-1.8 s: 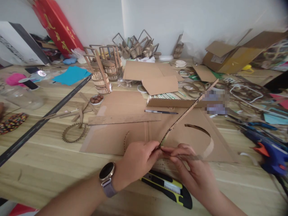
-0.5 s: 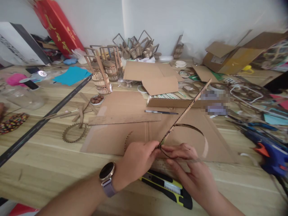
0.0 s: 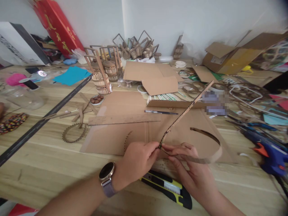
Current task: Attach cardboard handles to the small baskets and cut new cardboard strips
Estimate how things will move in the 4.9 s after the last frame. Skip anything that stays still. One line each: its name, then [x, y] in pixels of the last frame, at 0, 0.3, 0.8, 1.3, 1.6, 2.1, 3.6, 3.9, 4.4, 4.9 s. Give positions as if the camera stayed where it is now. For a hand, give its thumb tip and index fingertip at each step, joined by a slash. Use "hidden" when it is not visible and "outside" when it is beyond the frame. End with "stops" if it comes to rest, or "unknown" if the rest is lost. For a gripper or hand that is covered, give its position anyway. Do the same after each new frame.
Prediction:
left hand: [157, 150]/[160, 149] [157, 150]/[159, 150] [157, 150]/[158, 149] [157, 149]/[158, 150] [157, 150]/[157, 153] [159, 151]/[160, 155] [166, 159]/[166, 160] [167, 160]/[163, 160] [164, 154]/[161, 157] [161, 153]/[160, 158]

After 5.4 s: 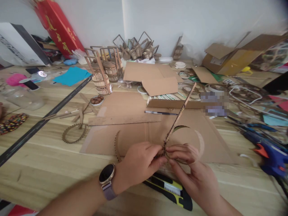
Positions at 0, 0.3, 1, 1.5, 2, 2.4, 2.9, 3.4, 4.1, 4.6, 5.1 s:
left hand: [164, 157]/[160, 157] [160, 154]/[161, 154] [161, 153]/[161, 155] [158, 152]/[159, 155] [159, 153]/[161, 151] [158, 151]/[161, 152] [158, 151]/[160, 152] [159, 151]/[161, 153] [159, 152]/[161, 151] [158, 151]/[161, 150] [156, 151]/[161, 149]

